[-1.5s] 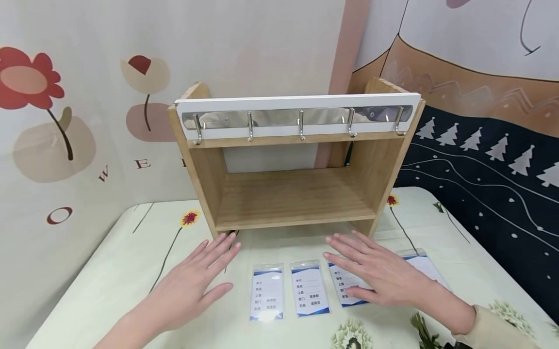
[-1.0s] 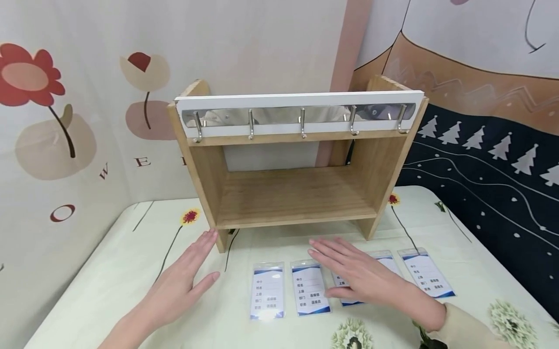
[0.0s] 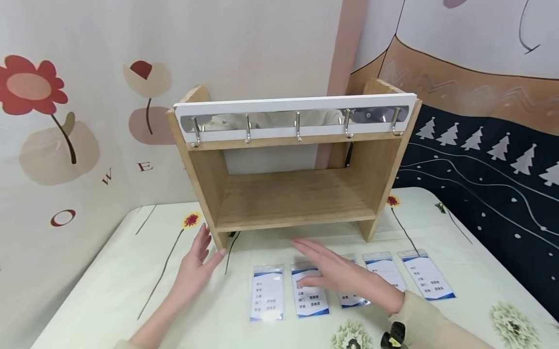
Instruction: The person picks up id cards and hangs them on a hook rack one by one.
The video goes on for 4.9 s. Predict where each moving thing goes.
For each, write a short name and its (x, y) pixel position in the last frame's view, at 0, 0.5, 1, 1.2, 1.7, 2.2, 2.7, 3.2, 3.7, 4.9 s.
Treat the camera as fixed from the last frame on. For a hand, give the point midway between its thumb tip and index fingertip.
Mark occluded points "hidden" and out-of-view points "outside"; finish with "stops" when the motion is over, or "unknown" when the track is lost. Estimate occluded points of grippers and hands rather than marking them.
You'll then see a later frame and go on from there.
blue and white ID card in clear sleeve: (267, 294) (267, 294) (267, 294) (267, 294) (267, 294) (267, 293) (267, 293) (269, 289) (270, 277) (261, 230)
right hand: (287, 262) (278, 260) (274, 260) (271, 263) (269, 270) (267, 275) (267, 275) (267, 270) (266, 257) (261, 213)

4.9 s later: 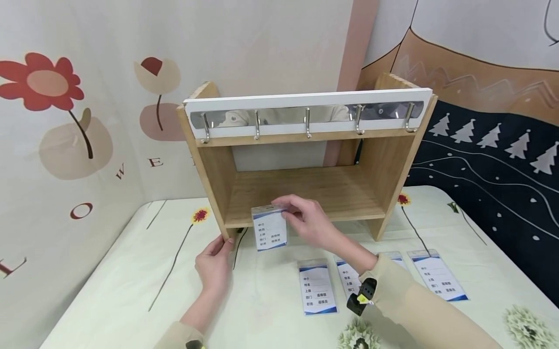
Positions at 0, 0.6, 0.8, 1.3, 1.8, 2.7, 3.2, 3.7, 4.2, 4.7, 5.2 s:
blue and white ID card in clear sleeve: (269, 228) (259, 208) (256, 207) (242, 192) (232, 181) (209, 169) (208, 170) (208, 174) (210, 177) (212, 172) (211, 172)
right hand: (269, 211) (260, 192) (257, 188) (243, 174) (234, 159) (210, 147) (210, 144) (209, 143) (212, 143) (216, 147) (245, 168)

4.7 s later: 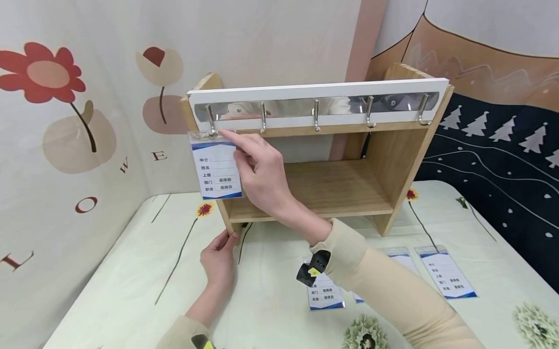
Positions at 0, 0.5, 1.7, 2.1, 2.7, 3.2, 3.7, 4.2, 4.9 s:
right hand: (221, 141) (250, 163) (311, 234) (313, 245) (316, 257) (316, 263) stops

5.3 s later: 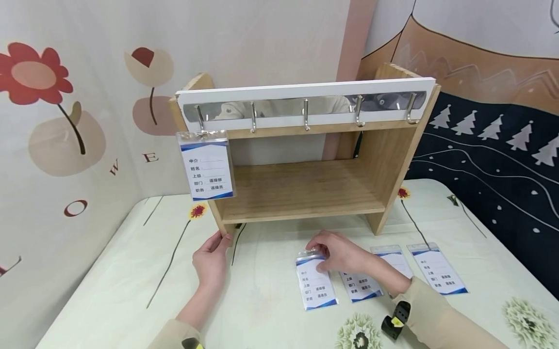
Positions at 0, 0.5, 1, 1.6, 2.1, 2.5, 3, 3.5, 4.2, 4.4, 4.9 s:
blue and white ID card in clear sleeve: (315, 280) (311, 269) (308, 262) (306, 255) (305, 243) (299, 233) (294, 223) (283, 200) (274, 182) (270, 179) (260, 169)
right hand: (304, 261) (303, 249) (300, 240) (298, 234) (298, 223) (295, 213) (290, 201) (281, 179) (274, 158) (271, 155) (260, 143)

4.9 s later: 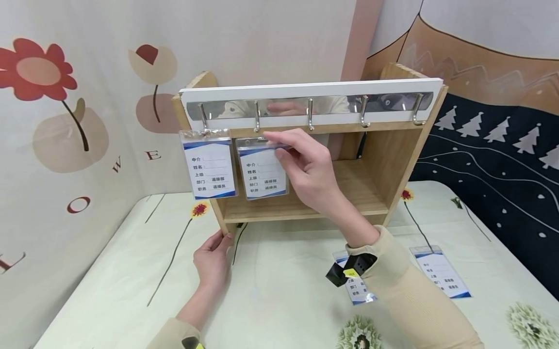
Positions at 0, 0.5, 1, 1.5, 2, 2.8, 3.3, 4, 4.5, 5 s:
right hand: (263, 143) (258, 133) (258, 132) (261, 136) (266, 138) (296, 177) (323, 192) (338, 233) (345, 245) (347, 256)

